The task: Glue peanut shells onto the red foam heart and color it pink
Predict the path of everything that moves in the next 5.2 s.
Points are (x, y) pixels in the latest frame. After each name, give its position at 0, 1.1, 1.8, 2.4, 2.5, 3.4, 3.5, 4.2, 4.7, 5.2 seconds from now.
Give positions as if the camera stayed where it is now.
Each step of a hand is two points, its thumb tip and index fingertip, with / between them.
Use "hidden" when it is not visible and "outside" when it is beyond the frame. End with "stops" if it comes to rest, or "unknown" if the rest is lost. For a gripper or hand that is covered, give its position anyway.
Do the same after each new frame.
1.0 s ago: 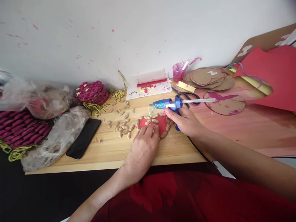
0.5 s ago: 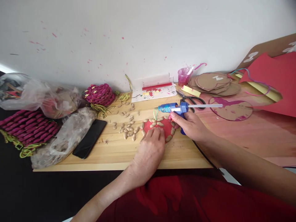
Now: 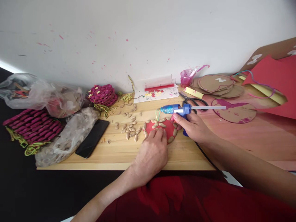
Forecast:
left hand: (163, 143)/(165, 135) (173, 144)/(166, 134) stops

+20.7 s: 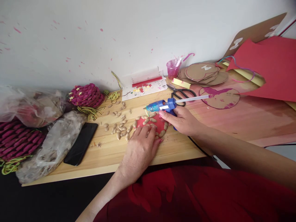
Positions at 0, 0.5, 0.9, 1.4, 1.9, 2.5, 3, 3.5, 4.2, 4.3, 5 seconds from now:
left hand: (159, 138)/(157, 131) (158, 138)/(157, 130) (158, 138)/(157, 130) (159, 138)/(158, 130) (159, 138)/(157, 131) (159, 138)/(158, 131) (159, 138)/(157, 130) (143, 130)/(144, 130) (154, 133)/(157, 133) (154, 133)/(157, 133) (153, 130)/(157, 132)

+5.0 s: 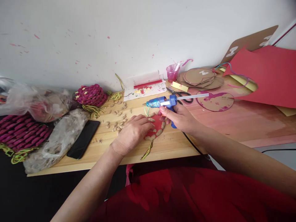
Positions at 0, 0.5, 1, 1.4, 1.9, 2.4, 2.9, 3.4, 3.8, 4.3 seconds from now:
blue hot glue gun: (165, 102) (166, 104) (163, 111) (162, 112) (162, 112) (162, 112) (161, 112) (161, 112) (161, 113) (160, 117)
peanut shell: hidden (138, 119) (135, 121) (134, 121) (134, 122) (135, 122) (134, 122) (133, 122) (133, 123) (128, 118)
left hand: (151, 128)/(155, 130) (138, 120)/(136, 120) (134, 122)/(133, 123) (133, 122)/(133, 123) (133, 122)/(133, 123) (134, 123)/(133, 124) (133, 124)/(133, 124) (132, 124)/(132, 125) (132, 124)/(132, 125) (127, 121)/(124, 124)
right hand: (159, 107)/(162, 115) (162, 109)/(159, 120) (158, 118)/(159, 126) (157, 118)/(160, 127) (157, 119)/(160, 129) (157, 119)/(161, 129) (156, 118)/(160, 128) (157, 119)/(161, 128) (156, 120)/(163, 129) (156, 125)/(160, 132)

